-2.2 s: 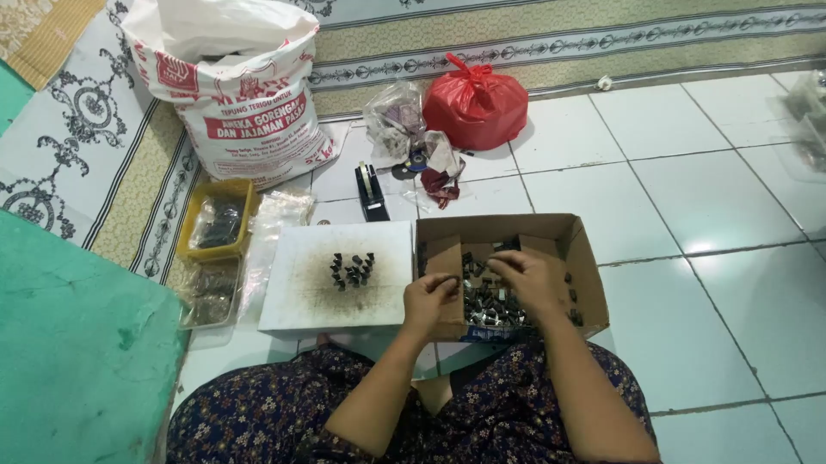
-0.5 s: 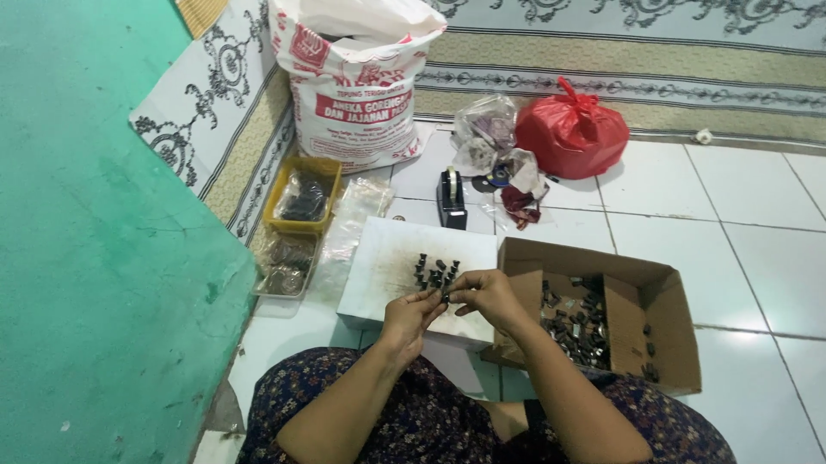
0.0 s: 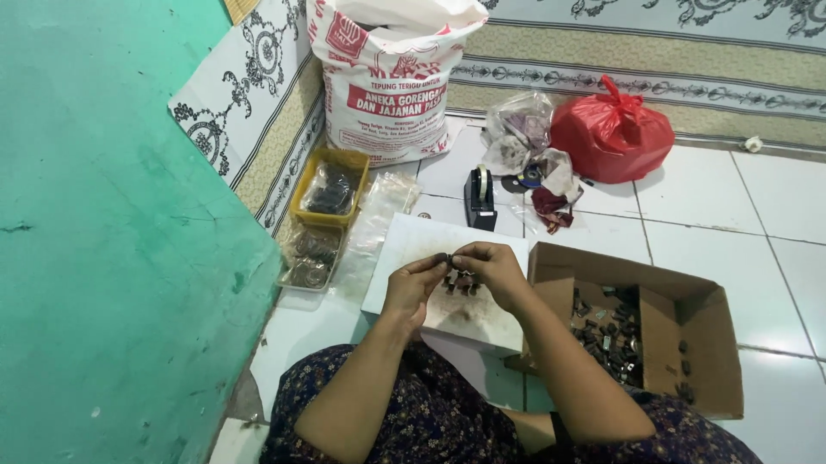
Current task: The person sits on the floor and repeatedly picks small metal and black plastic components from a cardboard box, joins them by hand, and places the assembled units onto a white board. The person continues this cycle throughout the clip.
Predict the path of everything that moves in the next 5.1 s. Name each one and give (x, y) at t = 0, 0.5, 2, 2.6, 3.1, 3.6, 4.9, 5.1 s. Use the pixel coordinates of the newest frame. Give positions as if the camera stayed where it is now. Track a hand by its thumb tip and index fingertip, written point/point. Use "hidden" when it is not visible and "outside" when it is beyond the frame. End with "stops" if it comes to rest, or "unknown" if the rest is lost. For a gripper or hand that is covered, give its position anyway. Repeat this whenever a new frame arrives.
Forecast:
small black component: (448, 259) (443, 258) (437, 256) (428, 261) (428, 266) hidden (435, 274) (435, 274)
left hand: (448, 263)/(443, 256) (444, 259)/(438, 252) (438, 261)/(434, 251) (425, 267)/(425, 261) (423, 276)/(429, 257) (465, 284)/(472, 261) (629, 307)/(616, 297) (639, 309)/(628, 304)
right hand: (453, 260)/(452, 254) (446, 262)/(446, 256) (438, 256)/(439, 256) (431, 264)/(432, 261) (441, 277)/(440, 272) (536, 276)/(537, 266) (626, 326)/(627, 332) (640, 327)/(636, 323)

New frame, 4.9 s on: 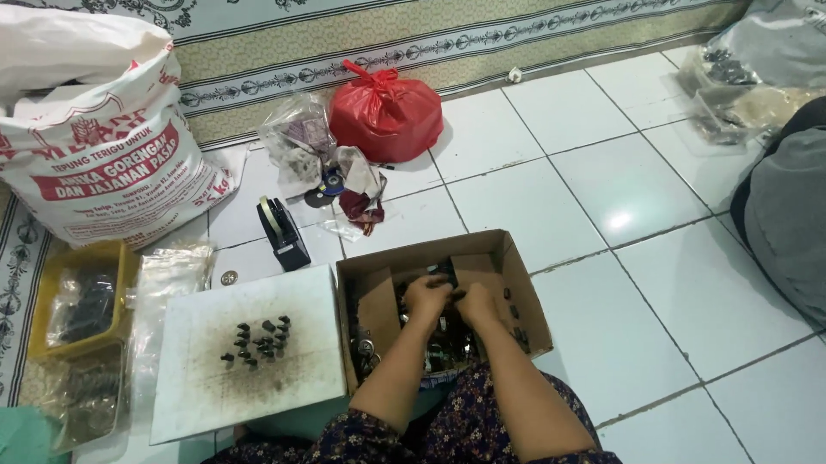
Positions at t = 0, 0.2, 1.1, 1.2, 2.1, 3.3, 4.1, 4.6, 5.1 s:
small black component: (457, 294) (457, 293) (477, 281) (458, 276) (358, 343) (211, 367) (215, 349) (225, 347) (228, 351)
left hand: (448, 287)/(438, 279) (453, 286)/(448, 282) (426, 299)/(429, 295) (431, 303)/(424, 296) (361, 346)/(361, 339) (217, 369)/(215, 359) (186, 343)/(190, 329) (203, 347)/(199, 331) (298, 322)/(292, 302)
right hand: (458, 301)/(462, 304) (464, 300)/(462, 296) (480, 282)/(481, 280) (460, 279)/(458, 276) (360, 340)/(365, 337) (223, 366)/(219, 359) (229, 342)/(227, 340) (237, 335)/(236, 333) (425, 294)/(426, 285)

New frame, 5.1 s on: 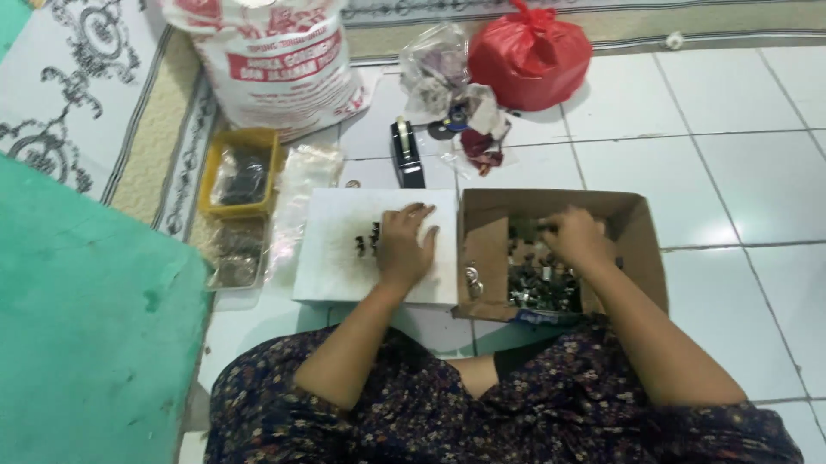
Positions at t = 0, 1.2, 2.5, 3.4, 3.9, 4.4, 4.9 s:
small black component: hidden hidden hidden hidden (563, 249) (557, 246) (580, 248)
left hand: (433, 227)/(433, 208) (528, 265)/(528, 251) (534, 281)/(536, 267) (531, 264)/(531, 249) (533, 251)/(521, 237) (556, 262)/(551, 250) (530, 258)/(519, 251)
right hand: (547, 235)/(548, 228) (561, 262)/(555, 245) (569, 252)/(564, 240) (548, 273)/(553, 270) (561, 261)/(560, 250) (555, 254)/(555, 247) (583, 244)/(597, 248)

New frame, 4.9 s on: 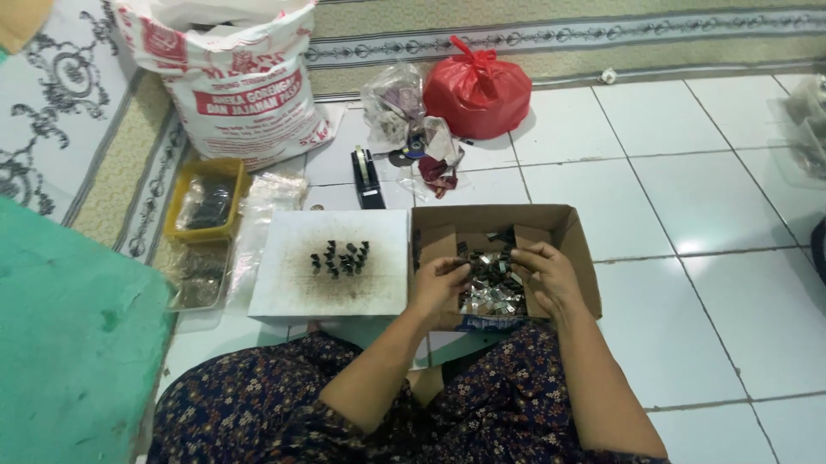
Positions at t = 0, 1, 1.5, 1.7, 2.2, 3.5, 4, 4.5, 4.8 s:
small black component: (511, 256) (399, 287) (395, 291) (393, 290) (368, 281) (319, 242) (301, 243) stops
left hand: (468, 267)/(461, 262) (391, 289)/(400, 288) (388, 293)/(392, 290) (387, 291)/(391, 286) (362, 281)/(363, 277) (299, 230)/(297, 229) (351, 239)/(343, 226) (477, 297)/(474, 297) (471, 294)/(472, 283)
right hand: (513, 252)/(527, 256) (407, 290)/(401, 276) (396, 298)/(391, 288) (392, 300)/(389, 286) (365, 286)/(363, 277) (327, 244)/(324, 242) (481, 254)/(482, 246) (486, 285)/(483, 283) (488, 277)/(488, 279)

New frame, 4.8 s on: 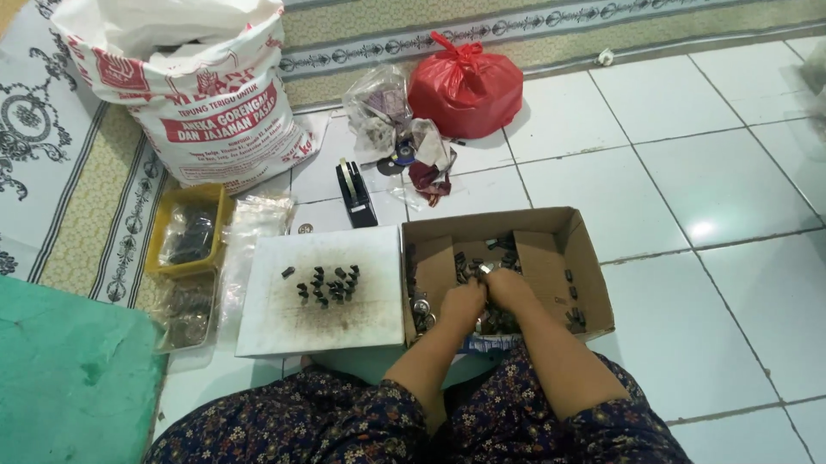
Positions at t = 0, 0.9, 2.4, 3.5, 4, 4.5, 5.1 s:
small black component: hidden (497, 279) (508, 253) (433, 314) (390, 308) (318, 290) (304, 271)
left hand: (475, 307)/(476, 295) (473, 283)/(474, 276) (458, 304)/(455, 301) (425, 312)/(431, 312) (384, 318)/(384, 307) (312, 298)/(311, 291) (280, 273)/(278, 266)
right hand: (492, 288)/(492, 290) (491, 293)/(491, 282) (505, 261)/(505, 255) (431, 312)/(436, 316) (384, 318)/(385, 304) (310, 303)/(308, 292) (300, 270)/(300, 264)

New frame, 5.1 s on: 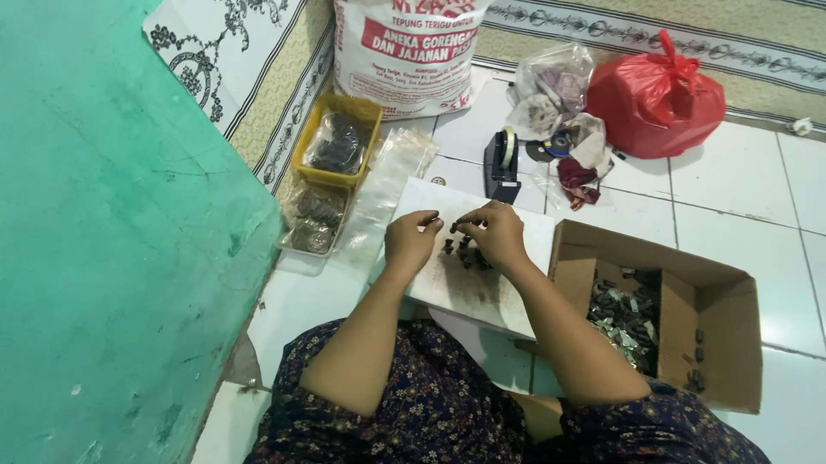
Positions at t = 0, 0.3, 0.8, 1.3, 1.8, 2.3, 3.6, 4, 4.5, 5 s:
small black component: hidden hidden hidden hidden hidden hidden (705, 314) (640, 318) (607, 325) (596, 334)
small black component: hidden hidden hidden hidden hidden hidden (616, 308) (601, 325) (575, 318) (569, 326)
left hand: (440, 221)/(435, 213) (443, 227)/(441, 204) (448, 231)/(447, 208) (565, 281)/(572, 265) (580, 316)/(580, 313) (589, 313)/(590, 308) (621, 311)/(623, 309) (604, 330)/(597, 320) (581, 321)/(573, 313) (572, 329)/(566, 322)
right hand: (461, 226)/(463, 220) (462, 231)/(459, 229) (496, 229)/(493, 223) (666, 310)/(666, 302) (619, 327)/(611, 319) (608, 313)/(603, 308) (714, 312)/(704, 307) (643, 317)/(641, 309) (611, 322)/(610, 321) (593, 342)/(591, 330)

